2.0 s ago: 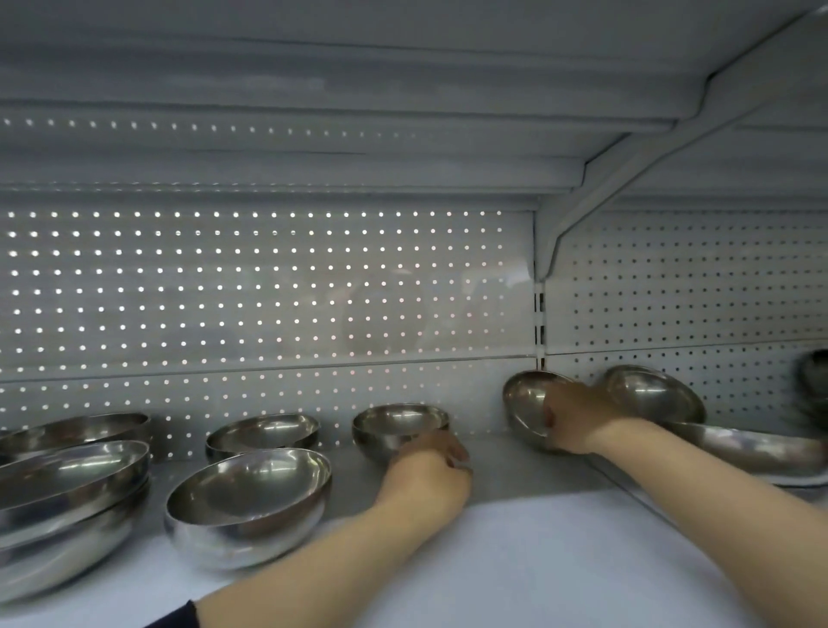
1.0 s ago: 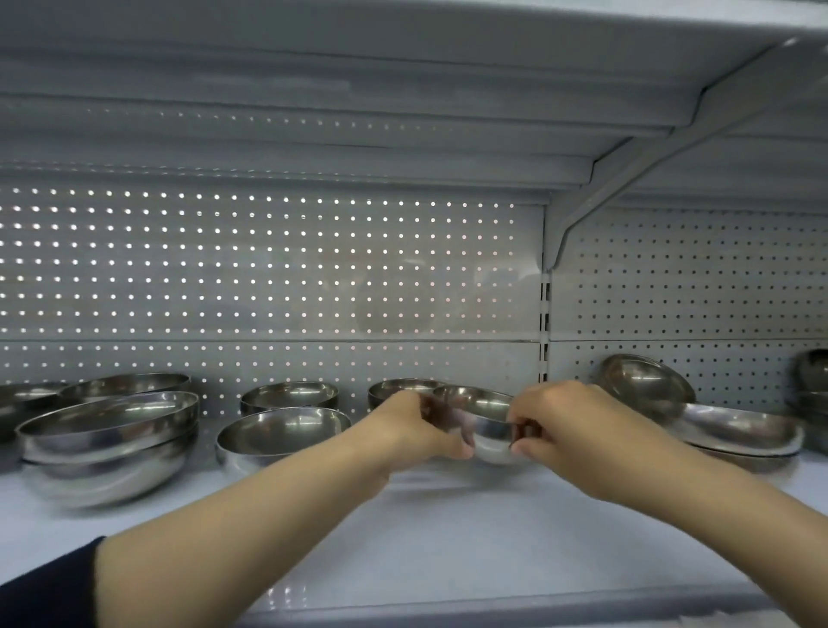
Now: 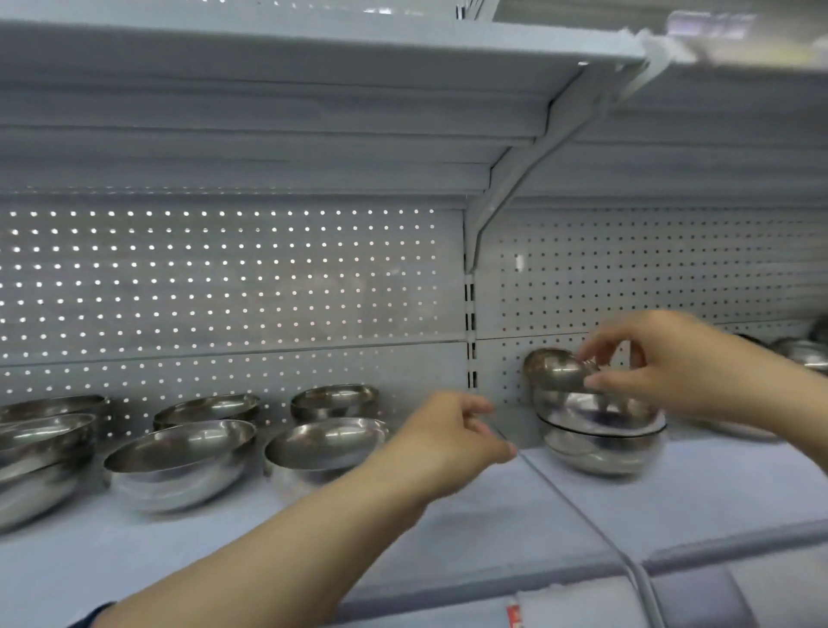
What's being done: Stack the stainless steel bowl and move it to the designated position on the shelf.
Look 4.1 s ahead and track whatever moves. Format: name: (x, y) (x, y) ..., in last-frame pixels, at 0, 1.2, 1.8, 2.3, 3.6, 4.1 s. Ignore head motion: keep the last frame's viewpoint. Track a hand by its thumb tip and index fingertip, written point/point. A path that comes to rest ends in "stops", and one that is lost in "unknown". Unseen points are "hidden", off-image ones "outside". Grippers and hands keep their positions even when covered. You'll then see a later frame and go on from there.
stack of two round steel bowls: (603, 430) (564, 418) (452, 382) (453, 396) stops
left hand: (515, 439)/(493, 396) (555, 457)/(532, 412) (438, 400)/(421, 394) (429, 413)/(414, 404) (443, 436)/(446, 425) (438, 433)/(444, 421)
right hand: (576, 383)/(571, 370) (595, 456)/(602, 429) (469, 402)/(467, 387) (470, 377)/(471, 394) (459, 391)/(463, 399) (461, 385)/(467, 393)

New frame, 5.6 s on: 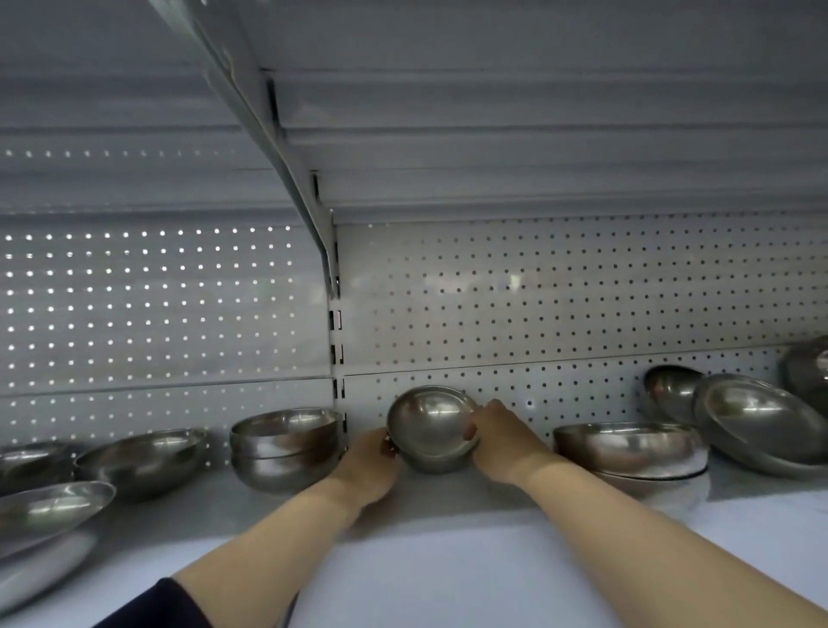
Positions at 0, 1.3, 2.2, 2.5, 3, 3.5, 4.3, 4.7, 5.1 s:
round steel bowl: (433, 427) (209, 539) (217, 535) stops
stack of two round steel bowls: (634, 464) (634, 464) (614, 465) (613, 461) (618, 461) (476, 411) (427, 434) (430, 436) (411, 430)
left hand: (385, 461)/(413, 449) (120, 575)/(129, 587) (590, 496)/(544, 457) (598, 513)/(576, 489) (597, 513)/(578, 487) (428, 429)/(435, 429) (390, 450)/(390, 445) (397, 452)/(397, 449) (476, 404)/(473, 355)
right hand: (480, 438)/(459, 422) (247, 558)/(264, 538) (658, 479)/(666, 471) (660, 472)/(700, 491) (665, 494)/(681, 473) (485, 432)/(504, 416) (441, 428)/(448, 434) (443, 427)/(453, 423) (615, 375)/(617, 365)

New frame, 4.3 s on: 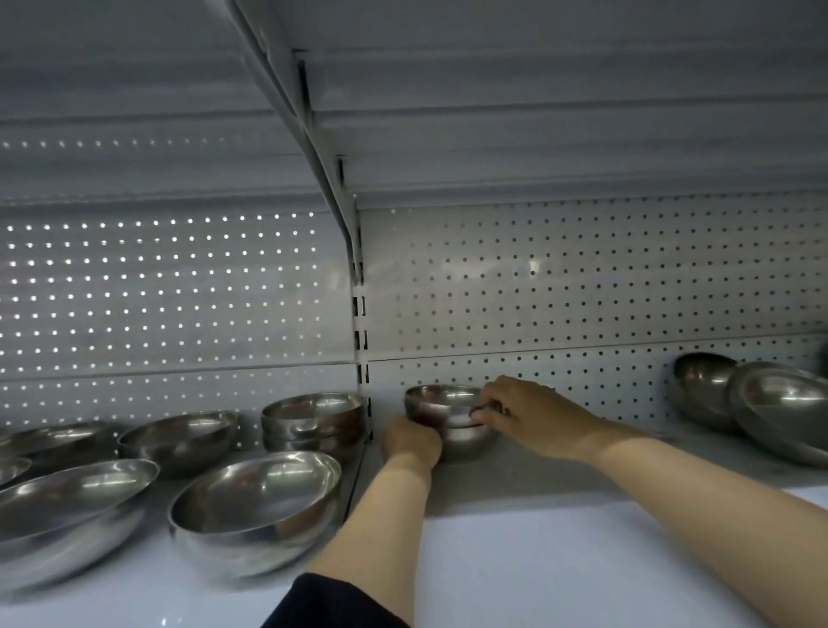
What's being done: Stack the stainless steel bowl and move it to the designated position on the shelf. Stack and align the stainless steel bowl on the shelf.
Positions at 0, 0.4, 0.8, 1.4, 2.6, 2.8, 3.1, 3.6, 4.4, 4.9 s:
stack of two round steel bowls: (452, 420) (454, 422) (434, 418) stops
wide round steel bowl: (783, 412) (783, 412) (783, 412) (821, 412) (619, 418) (552, 473) (504, 509) (529, 501) stops
small round steel bowl: (704, 386) (704, 386) (704, 386) (704, 386) (704, 386) (704, 386) (704, 386) (704, 386) (711, 393) (720, 394)
left hand: (417, 435)/(416, 429) (423, 437)/(423, 434) (503, 391)/(500, 342) (792, 435)/(751, 409) (546, 462)/(547, 426) (472, 526)/(486, 504) (410, 562)/(447, 535) (436, 455)/(436, 389) (691, 427)/(668, 391) (692, 426)/(701, 421)
right hand: (468, 414)/(475, 420) (470, 413)/(479, 409) (649, 363)/(651, 353) (826, 390)/(800, 388) (683, 443)/(683, 436) (616, 497)/(610, 476) (562, 527)/(565, 501) (619, 423)/(595, 396) (776, 392)/(751, 387) (776, 392)/(778, 404)

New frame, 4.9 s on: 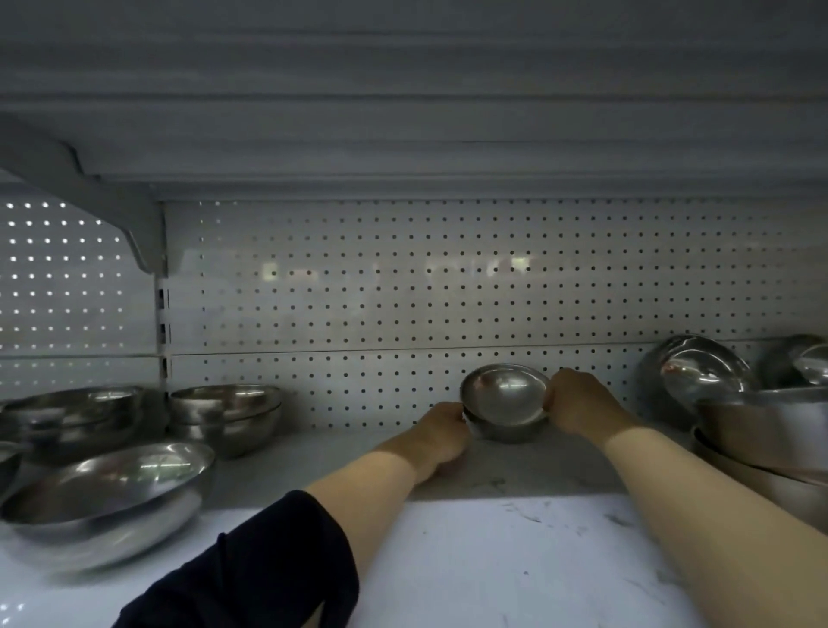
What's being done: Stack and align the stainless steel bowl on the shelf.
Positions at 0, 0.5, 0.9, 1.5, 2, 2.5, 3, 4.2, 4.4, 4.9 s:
small round steel bowl: (505, 401) (388, 389) (373, 419) stops
stack of two straight-sided steel bowls: (766, 448) (766, 448) (766, 448) (766, 448) (766, 448) outside outside (814, 465) (674, 369) (521, 388)
left hand: (462, 433)/(480, 428) (340, 379)/(344, 381) (329, 424)/(335, 426) (346, 403)/(330, 359) (606, 425)/(584, 383) (814, 556)/(750, 473) (812, 544)/(744, 466) (756, 524)/(687, 458) (634, 418)/(585, 369) (509, 426)/(478, 394)
right hand: (557, 402)/(552, 414) (417, 395)/(417, 393) (409, 413)/(397, 412) (420, 411)/(402, 401) (722, 348)/(708, 332) outside outside outside (723, 385)/(705, 340) (536, 395)/(547, 366)

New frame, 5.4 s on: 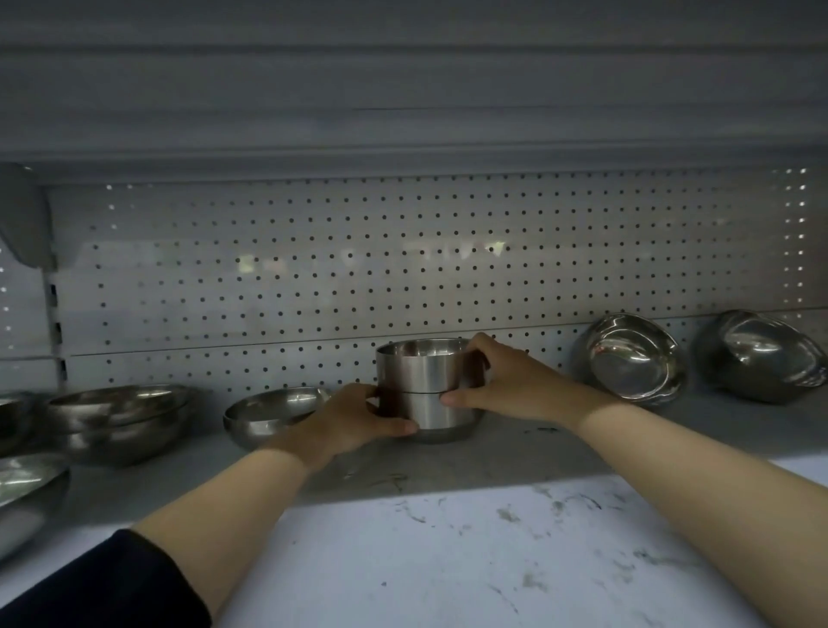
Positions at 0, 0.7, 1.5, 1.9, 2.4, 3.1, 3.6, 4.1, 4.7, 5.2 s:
straight-sided steel bowl: (630, 360) (630, 360) (630, 360) (630, 360) (630, 360) (622, 357) (603, 389) (606, 383) stops
left hand: (417, 432)/(398, 400) (417, 428)/(406, 396) (397, 429)/(382, 429) (447, 343)/(451, 358) (563, 386)/(551, 352) (559, 379)/(572, 367) (535, 386)/(548, 373) (533, 368)/(519, 354) (718, 357)/(705, 324) (738, 381)/(747, 384)
right hand: (437, 396)/(454, 362) (439, 396)/(455, 360) (445, 398)/(457, 357) (495, 297)/(496, 280) (674, 366)/(654, 350) (661, 384)/(652, 371) (620, 394)/(628, 384) (639, 370)/(625, 349) (808, 343)/(799, 330) (808, 393)/(805, 381)

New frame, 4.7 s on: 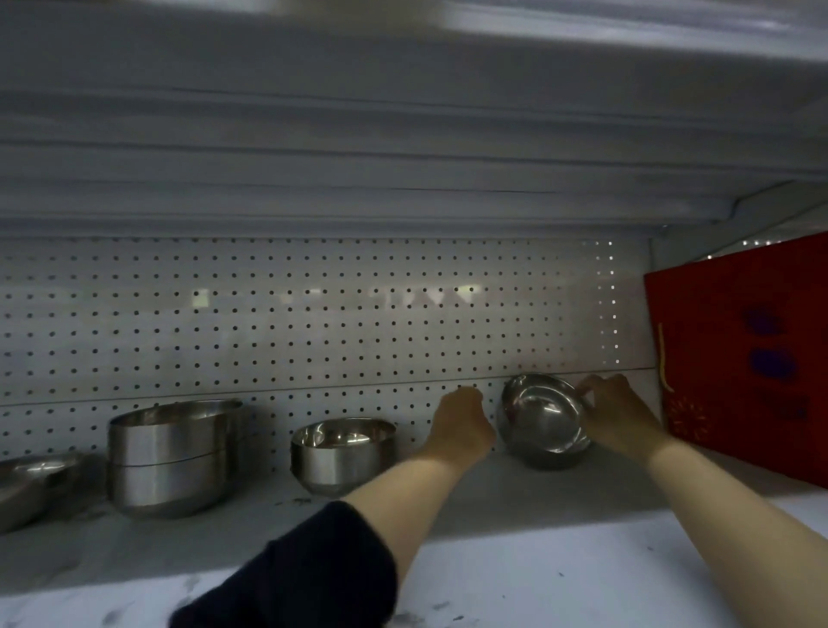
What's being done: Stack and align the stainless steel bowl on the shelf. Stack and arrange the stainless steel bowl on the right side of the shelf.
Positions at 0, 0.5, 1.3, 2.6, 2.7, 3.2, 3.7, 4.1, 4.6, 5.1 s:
straight-sided steel bowl: (545, 420) (540, 422) (462, 450) (451, 450) stops
left hand: (471, 425)/(476, 389) (504, 448)/(518, 450) (407, 466)/(420, 462) (401, 473)/(432, 455) (405, 475)/(440, 460) (339, 472)/(371, 483) (66, 523)/(106, 517) (217, 503)/(216, 467) (302, 469)/(310, 471) (287, 477)/(304, 459)
right hand: (573, 409)/(570, 395) (569, 460)/(572, 447) (490, 441)/(497, 442) (497, 408)/(514, 429) (495, 411)/(514, 432) (427, 454)/(462, 464) (139, 527)/(148, 526) (315, 467)/(322, 419) (349, 468)/(355, 448) (332, 477)/(357, 471)

